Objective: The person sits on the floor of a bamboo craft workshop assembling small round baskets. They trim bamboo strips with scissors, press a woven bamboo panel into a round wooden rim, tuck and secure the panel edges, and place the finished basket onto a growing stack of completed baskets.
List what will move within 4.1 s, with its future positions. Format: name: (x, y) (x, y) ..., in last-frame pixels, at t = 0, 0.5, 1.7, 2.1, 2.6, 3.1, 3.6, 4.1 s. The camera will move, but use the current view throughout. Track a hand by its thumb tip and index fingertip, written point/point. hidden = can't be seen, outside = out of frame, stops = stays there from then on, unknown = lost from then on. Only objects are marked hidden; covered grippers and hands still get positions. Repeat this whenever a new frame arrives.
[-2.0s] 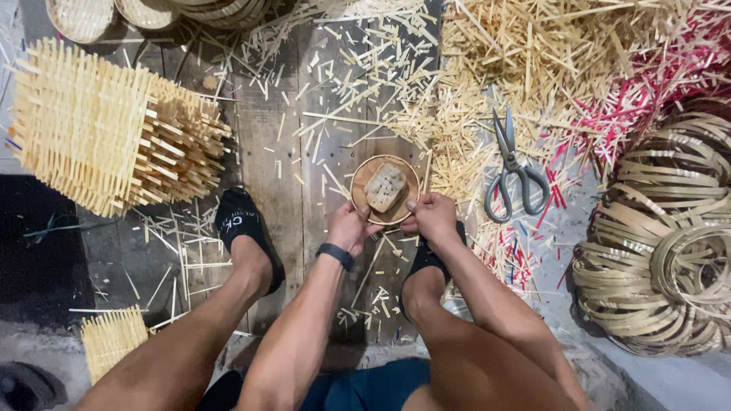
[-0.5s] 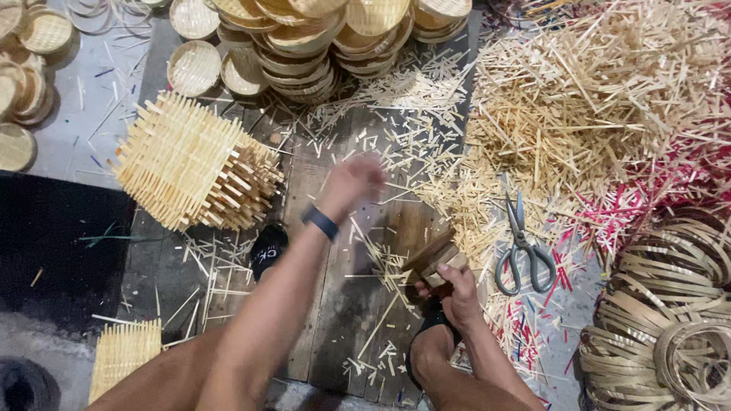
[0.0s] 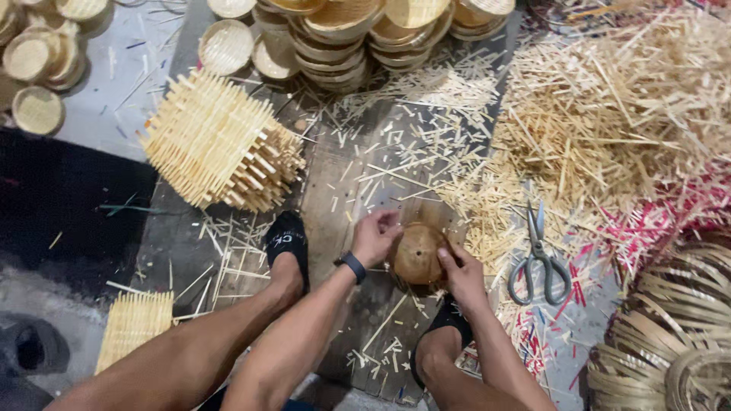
round wooden mold with block handle: (419, 253) (424, 235) hidden hidden hidden hidden hidden hidden
woven bamboo panel: (208, 135) (201, 118) (418, 238) stops
thin bamboo rim ring: hidden hidden hidden hidden outside (559, 309) (494, 340) (465, 295)
left hand: (400, 228)/(393, 213) (231, 143)/(218, 131) (384, 234)/(373, 218) (330, 204)/(315, 187) (337, 199)/(318, 175) (538, 298)/(546, 278) (469, 234)/(495, 260) (437, 194)/(449, 236)
right hand: (443, 252)/(440, 244) (448, 246)/(443, 241) (443, 251)/(455, 246) (645, 345)/(668, 353) outside (547, 344)/(563, 333) (486, 298)/(495, 284) (457, 250)/(464, 233)

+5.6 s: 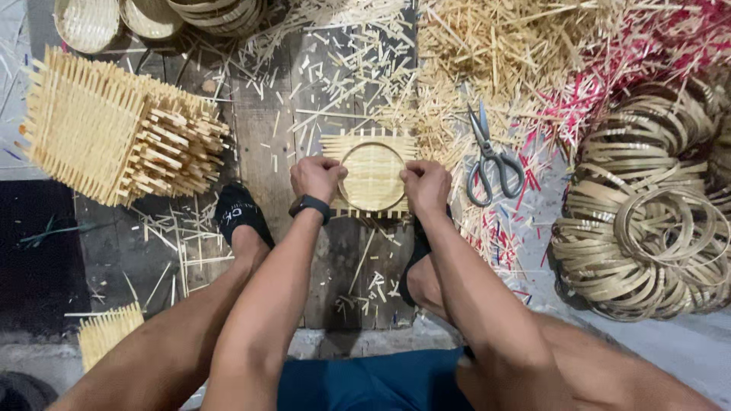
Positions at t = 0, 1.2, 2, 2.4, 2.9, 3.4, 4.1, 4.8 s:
large grey scissors: (489, 156) (489, 156) (489, 156) (489, 156) (489, 156) (485, 153) (456, 183) (443, 186)
round wooden mold with block handle: hidden hidden hidden hidden hidden (369, 170) (376, 168) (387, 171)
woven bamboo panel: (371, 174) (371, 174) (379, 177) (375, 170) (374, 170) (374, 174) (381, 161) (391, 160)
thin bamboo rim ring: (372, 176) (373, 178) (379, 182) (375, 175) (373, 173) (369, 172) (376, 168) (387, 170)
left hand: (342, 169)/(335, 163) (341, 174)/(337, 166) (373, 141)/(371, 141) (372, 136)/(366, 142) (367, 142)/(366, 137) (361, 207)/(370, 203) (387, 192)/(392, 157) (404, 189)/(390, 154)
right hand: (405, 172)/(411, 166) (405, 171)/(409, 166) (369, 211)/(368, 226) (396, 155)/(399, 159) (423, 141)/(429, 149) (495, 185)/(509, 171) (443, 199)/(456, 208) (446, 199)/(469, 187)

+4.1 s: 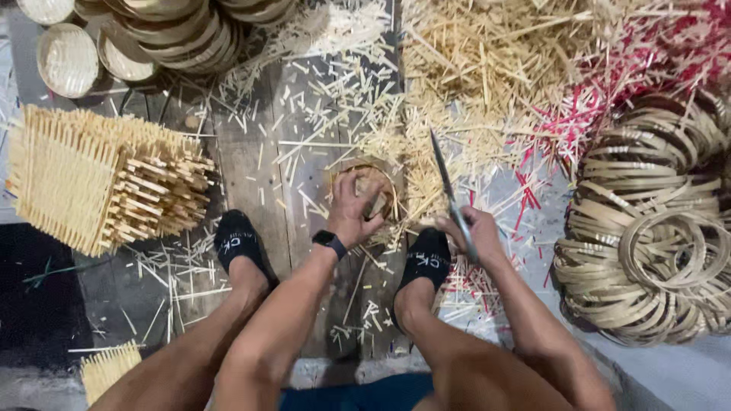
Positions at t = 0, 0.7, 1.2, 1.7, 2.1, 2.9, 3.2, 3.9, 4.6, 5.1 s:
large grey scissors: (451, 203) (437, 206) (435, 188) (440, 189) (438, 189) (425, 181) (422, 182) (426, 182) (473, 162) (471, 161)
round wooden mold with block handle: (365, 193) (376, 197) (380, 196) (376, 197) (375, 198) (368, 193) (370, 195) (365, 192) (374, 200) (386, 217)
woven bamboo panel: (365, 193) (376, 193) (380, 194) (376, 197) (375, 198) (368, 193) (370, 195) (365, 192) (373, 199) (385, 217)
thin bamboo rim ring: (365, 193) (376, 196) (380, 196) (376, 197) (375, 198) (368, 193) (370, 195) (365, 192) (373, 198) (385, 215)
left hand: (379, 216)/(381, 182) (395, 215)/(378, 181) (392, 216)/(387, 178) (377, 221)/(381, 182) (366, 220)/(387, 191) (375, 218)/(373, 177) (376, 209)/(360, 170) (385, 212)/(382, 178) (354, 176)/(352, 171) (366, 188)/(366, 187)
right hand: (437, 222)/(451, 229) (440, 221)/(464, 208) (450, 197)/(462, 187) (458, 198)/(469, 188) (453, 198)/(468, 188) (443, 192)/(455, 182) (436, 198)/(453, 181) (438, 202)/(463, 185) (464, 195)/(474, 185) (406, 196)/(407, 200)

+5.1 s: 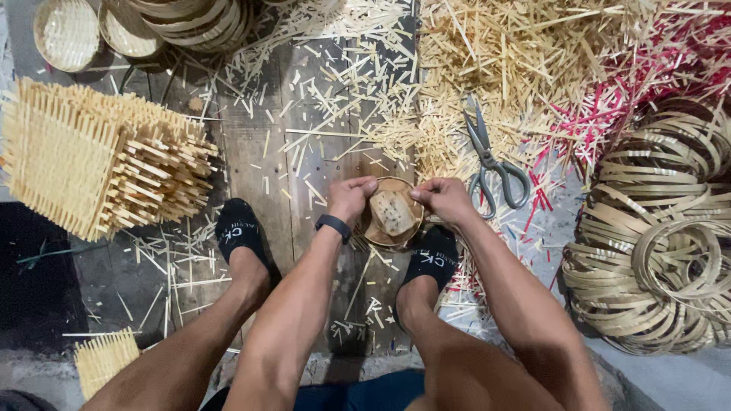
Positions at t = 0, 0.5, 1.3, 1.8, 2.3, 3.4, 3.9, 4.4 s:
round wooden mold with block handle: (392, 212) (379, 202) (400, 201) (409, 214) (376, 199) hidden hidden (345, 192)
woven bamboo panel: (392, 212) (379, 203) (388, 184) outside outside hidden hidden hidden
thin bamboo rim ring: (392, 210) (379, 203) (388, 184) outside outside hidden hidden hidden
woven bamboo panel: (59, 158) (59, 158) (59, 158) (59, 158) (59, 158) outside outside (317, 110)
left hand: (373, 182)/(373, 180) (362, 206)/(367, 206) (380, 178)/(386, 173) (254, 71)/(284, 69) (360, 180)/(356, 173) (28, 119)/(30, 121) outside (331, 172)/(337, 140)
right hand: (414, 192)/(415, 196) (408, 208)/(407, 213) (391, 207)/(398, 190) (420, 215)/(412, 206) (404, 190)/(399, 181) unknown

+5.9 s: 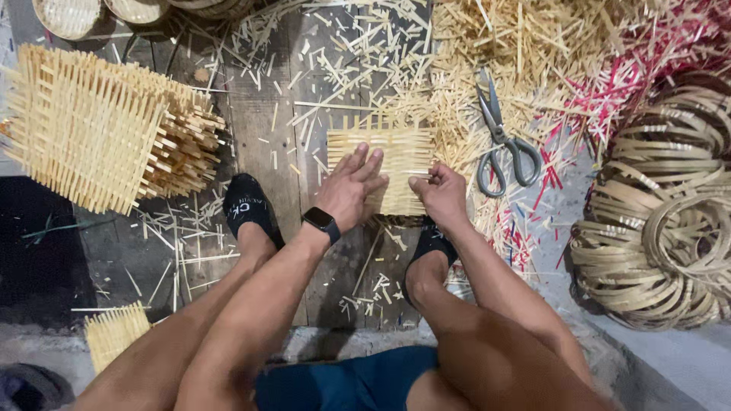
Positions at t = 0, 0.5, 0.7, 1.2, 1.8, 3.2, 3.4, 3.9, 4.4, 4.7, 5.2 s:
thin bamboo rim ring: hidden hidden hidden outside (527, 217) (393, 186) (390, 195) (390, 181) (386, 176) (386, 172) (380, 171)
left hand: (370, 206)/(388, 177) (361, 215)/(377, 187) (359, 223)/(375, 192) (376, 210)/(379, 179) (497, 203)/(512, 187) (332, 123)/(349, 141) (364, 133)/(366, 159) (356, 127)/(360, 150) (349, 132)/(357, 144) (349, 157)/(345, 150) (342, 164)/(339, 159)
right hand: (411, 179)/(419, 179) (402, 188)/(410, 182) (478, 189)/(491, 182) (678, 297)/(686, 292) (520, 277)/(538, 257) (457, 128)/(428, 151) (436, 145)/(421, 169) (442, 138)/(429, 165) (434, 149)/(424, 156) (421, 161)/(427, 155) (413, 168)/(421, 160)

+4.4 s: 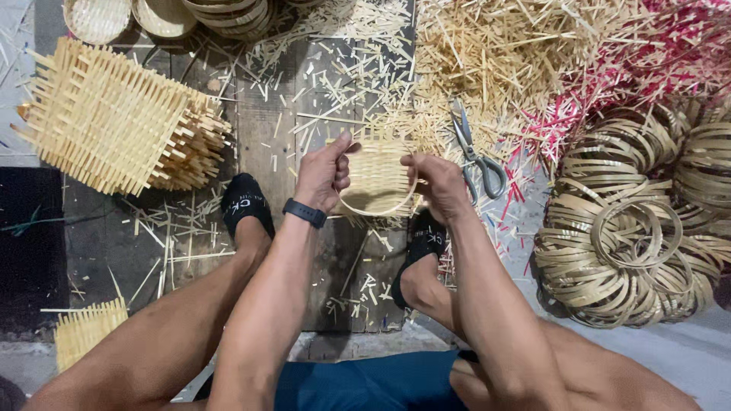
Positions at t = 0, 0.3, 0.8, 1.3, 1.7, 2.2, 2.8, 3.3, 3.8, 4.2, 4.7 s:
large grey scissors: (472, 156) (472, 156) (472, 156) (472, 156) (472, 156) (472, 156) (472, 156) (472, 156) (472, 156) (468, 161) (490, 180)
round wooden mold with block handle: hidden hidden hidden hidden hidden hidden hidden hidden (378, 160) (371, 184) (375, 167)
woven bamboo panel: (376, 177) (376, 177) (376, 177) (376, 177) (376, 177) (376, 177) (373, 180) (373, 180) (385, 165) (378, 178) (381, 158)
thin bamboo rim ring: (376, 180) (373, 182) (367, 182) (368, 179) (371, 180) (370, 183) (373, 188) (373, 189) (380, 163) (371, 184) (375, 167)
left hand: (345, 140)/(352, 152) (342, 167)/(337, 161) (333, 175)/(330, 171) (337, 174)/(335, 168) (341, 177)/(334, 170) (347, 160)/(345, 155) (375, 151)/(373, 150) (373, 153)/(370, 156) (368, 182)/(375, 174) (377, 211)/(374, 179) (380, 192)/(393, 158)
right hand: (417, 157)/(408, 164) (404, 173)/(409, 169) (397, 179)/(403, 174) (397, 176)/(403, 170) (399, 174)/(406, 169) (395, 183)/(399, 189) (365, 214)/(366, 227) (392, 167)/(397, 176) (526, 176)/(539, 171) (462, 193)/(483, 176) (463, 197)/(478, 201)

